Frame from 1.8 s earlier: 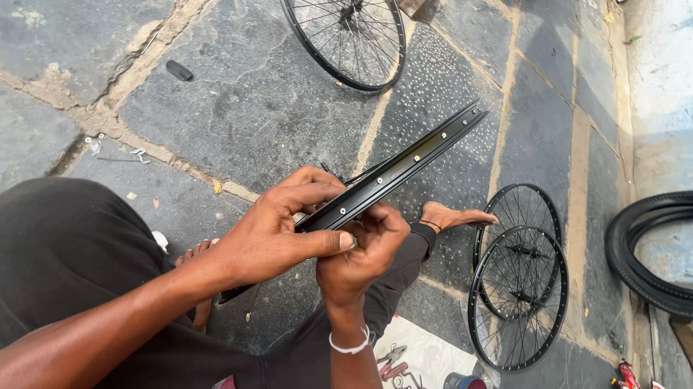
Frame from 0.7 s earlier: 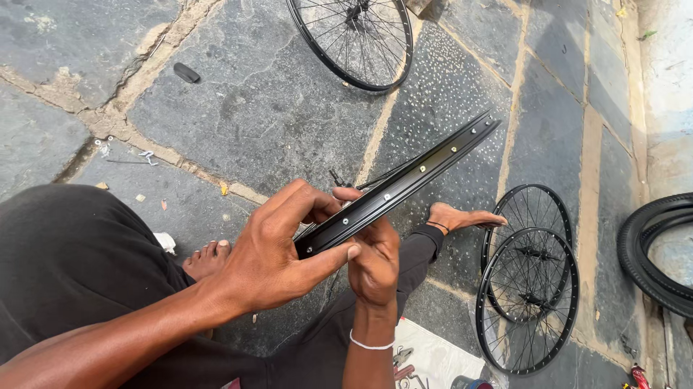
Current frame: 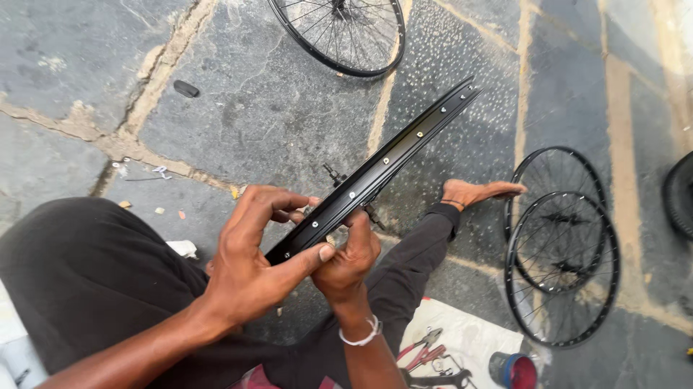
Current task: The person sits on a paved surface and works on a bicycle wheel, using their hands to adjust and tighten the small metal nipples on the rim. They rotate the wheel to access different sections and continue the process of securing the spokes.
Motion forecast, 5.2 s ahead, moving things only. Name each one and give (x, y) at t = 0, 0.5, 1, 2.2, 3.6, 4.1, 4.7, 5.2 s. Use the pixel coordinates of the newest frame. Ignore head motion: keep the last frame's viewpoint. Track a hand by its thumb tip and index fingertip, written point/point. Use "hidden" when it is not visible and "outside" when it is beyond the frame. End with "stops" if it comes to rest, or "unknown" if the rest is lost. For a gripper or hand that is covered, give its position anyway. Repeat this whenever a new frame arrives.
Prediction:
small round metal spoke key: (302, 214) (332, 234) (296, 245) (309, 243) (329, 237) (307, 242) (323, 256) hidden
left hand: (326, 247)/(309, 198) (313, 260)/(303, 208) (286, 264)/(274, 249) (305, 272)/(310, 230) (316, 257)/(305, 205) (315, 250)/(290, 220) (322, 265)/(313, 229) (320, 255)/(298, 214)
right hand: (307, 223)/(326, 203) (324, 248)/(344, 227) (300, 268)/(276, 230) (294, 263)/(304, 252) (320, 235)/(317, 207) (317, 238)/(310, 230) (301, 255)/(325, 239) (310, 230)/(314, 216)

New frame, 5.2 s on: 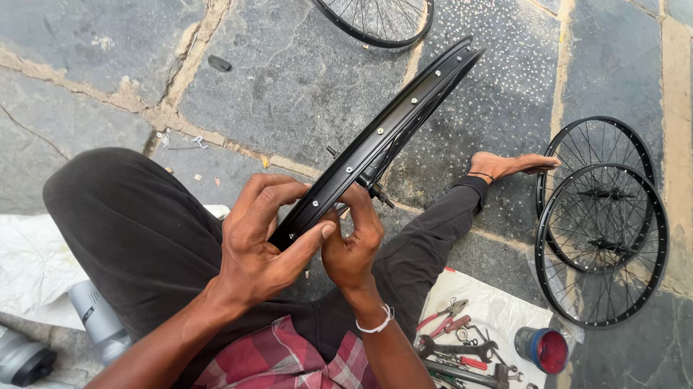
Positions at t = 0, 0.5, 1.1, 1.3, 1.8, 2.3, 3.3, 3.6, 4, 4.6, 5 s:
small round metal spoke key: hidden hidden hidden (347, 227) (358, 216) (369, 205) (350, 229) hidden hidden hidden hidden
left hand: (330, 225)/(308, 185) (323, 223)/(305, 195) (334, 237)/(330, 191) (339, 235)/(319, 189) (334, 230)/(322, 176) (334, 236)/(326, 191) (332, 249)/(319, 196) (330, 244)/(328, 191) (329, 248)/(319, 207) (327, 251)/(330, 200) (336, 241)/(327, 189)
right hand: (326, 203)/(330, 189) (323, 215)/(324, 198) (316, 228)/(338, 218) (324, 213)/(354, 203) (321, 228)/(338, 205) (364, 222)/(388, 200) (328, 206)/(344, 197) (320, 235)/(338, 216) (341, 223)/(348, 195) (322, 239)/(338, 220) (320, 236)/(339, 223)

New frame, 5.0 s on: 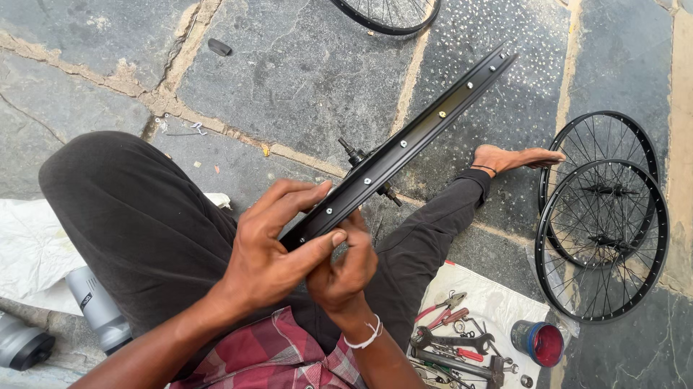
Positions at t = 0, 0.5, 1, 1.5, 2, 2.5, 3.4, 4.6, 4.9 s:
black spoked bicycle wheel: (371, 171) (380, 178) (370, 172) (361, 172) (356, 166) (349, 169) (358, 179) (357, 166) (360, 177)
small round metal spoke key: hidden hidden hidden (329, 220) (322, 217) (339, 225) (349, 222) (359, 194) (323, 196)
left hand: (336, 238)/(328, 184) (335, 244)/(321, 213) (330, 235)/(308, 167) (318, 241)/(303, 207) (315, 234)/(298, 217) (323, 234)/(308, 187) (332, 246)/(324, 218) (327, 230)/(317, 183) (331, 247)/(305, 201)
right hand: (320, 231)/(339, 218) (337, 225)/(335, 192) (334, 231)/(333, 206) (330, 236)/(332, 207) (313, 239)/(312, 198) (310, 219)/(342, 203) (348, 224)/(352, 207) (351, 213)/(371, 190) (332, 207)/(330, 184)

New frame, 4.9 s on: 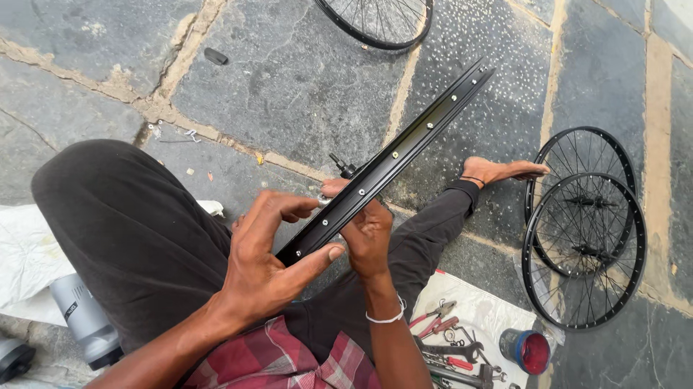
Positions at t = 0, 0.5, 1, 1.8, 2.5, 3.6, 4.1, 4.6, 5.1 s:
black spoked bicycle wheel: (365, 184) (387, 179) (386, 178) (371, 182) (359, 183) (372, 188) (362, 195) (364, 197) (367, 194)
small round metal spoke key: (325, 201) (349, 226) (333, 214) (348, 213) (362, 213) (351, 240) hidden hidden hidden
left hand: (335, 250)/(312, 205) (330, 255)/(325, 210) (322, 252)/(314, 206) (332, 244)/(323, 192) (327, 251)/(323, 210) (336, 255)/(324, 210) (333, 248)/(325, 193) (326, 259)/(305, 219) (335, 259)/(317, 222)
right hand: (333, 212)/(332, 190) (335, 220)/(348, 205) (320, 218)/(328, 199) (322, 239)/(343, 211) (351, 234)/(374, 214) (321, 218)/(346, 213) (326, 245)/(335, 233) (333, 260)/(335, 204) (319, 238)/(324, 203)

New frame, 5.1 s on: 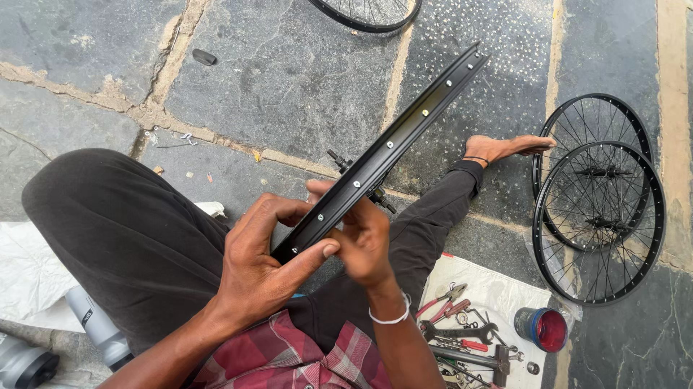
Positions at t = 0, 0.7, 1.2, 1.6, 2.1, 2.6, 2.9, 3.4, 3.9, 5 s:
small round metal spoke key: hidden hidden hidden (361, 215) (356, 228) (350, 243) (354, 237) hidden hidden hidden
left hand: (333, 247)/(313, 210) (335, 239)/(319, 186) (335, 258)/(330, 203) (341, 241)/(334, 197) (330, 251)/(317, 224) (339, 243)/(318, 206) (339, 256)/(331, 204) (338, 242)/(319, 219) (335, 250)/(325, 205) (335, 241)/(313, 193)
right hand: (318, 227)/(321, 191) (324, 232)/(335, 216) (319, 252)/(340, 225) (352, 234)/(373, 217) (334, 241)/(335, 210) (329, 226)/(348, 223) (332, 228)/(364, 214) (336, 224)/(351, 205) (334, 242)/(343, 199) (336, 239)/(336, 191)

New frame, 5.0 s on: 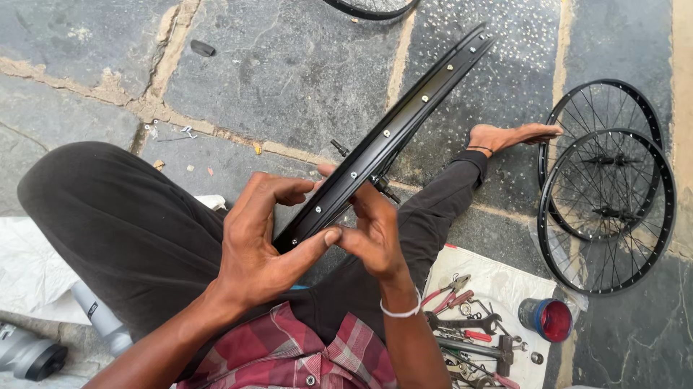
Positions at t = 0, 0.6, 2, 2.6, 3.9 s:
black spoked bicycle wheel: (365, 164) (361, 171) (359, 179) (366, 181) (364, 163)
left hand: (330, 235)/(307, 186) (329, 237)/(324, 182) (352, 226)/(344, 179) (338, 247)/(323, 213) (338, 230)/(329, 178)
right hand: (333, 232)/(332, 183) (330, 212)/(350, 191) (359, 224)/(367, 209) (344, 241)/(338, 192) (325, 225)/(349, 204)

